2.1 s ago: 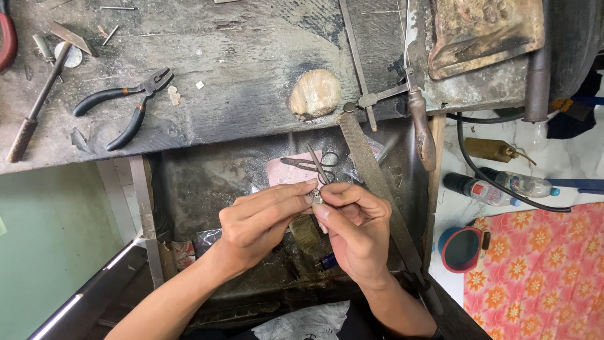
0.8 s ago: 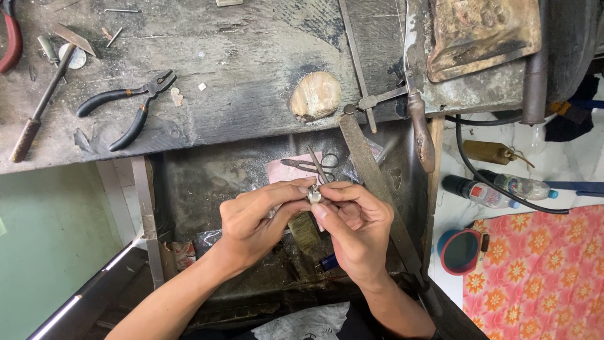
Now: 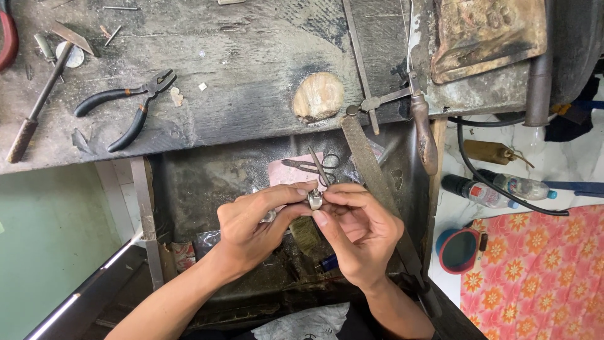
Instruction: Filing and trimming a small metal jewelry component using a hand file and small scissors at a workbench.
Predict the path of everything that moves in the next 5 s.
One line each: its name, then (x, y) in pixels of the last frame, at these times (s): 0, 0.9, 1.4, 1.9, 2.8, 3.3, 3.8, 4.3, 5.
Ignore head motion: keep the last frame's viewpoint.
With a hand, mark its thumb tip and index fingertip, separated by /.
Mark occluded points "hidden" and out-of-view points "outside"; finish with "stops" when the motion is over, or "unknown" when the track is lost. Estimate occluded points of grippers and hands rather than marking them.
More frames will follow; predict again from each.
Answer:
small silver ring: (315, 199) (314, 200) (316, 198) (317, 196) (333, 192) (443, 137) (481, 58) (471, 58) (470, 58)
left hand: (310, 207)/(302, 195) (311, 209)/(302, 193) (305, 201)/(304, 189) (303, 200)/(304, 188) (312, 205)/(302, 174) (304, 193)/(289, 163) (310, 183)/(298, 156) (308, 176)/(298, 152) (306, 176)/(296, 151)
right hand: (319, 213)/(328, 200) (323, 212)/(325, 197) (309, 209)/(324, 204) (309, 204)/(322, 206) (333, 197)/(340, 200) (442, 140)/(451, 147) (477, 61)/(483, 68) (467, 62)/(474, 68) (467, 62)/(474, 68)

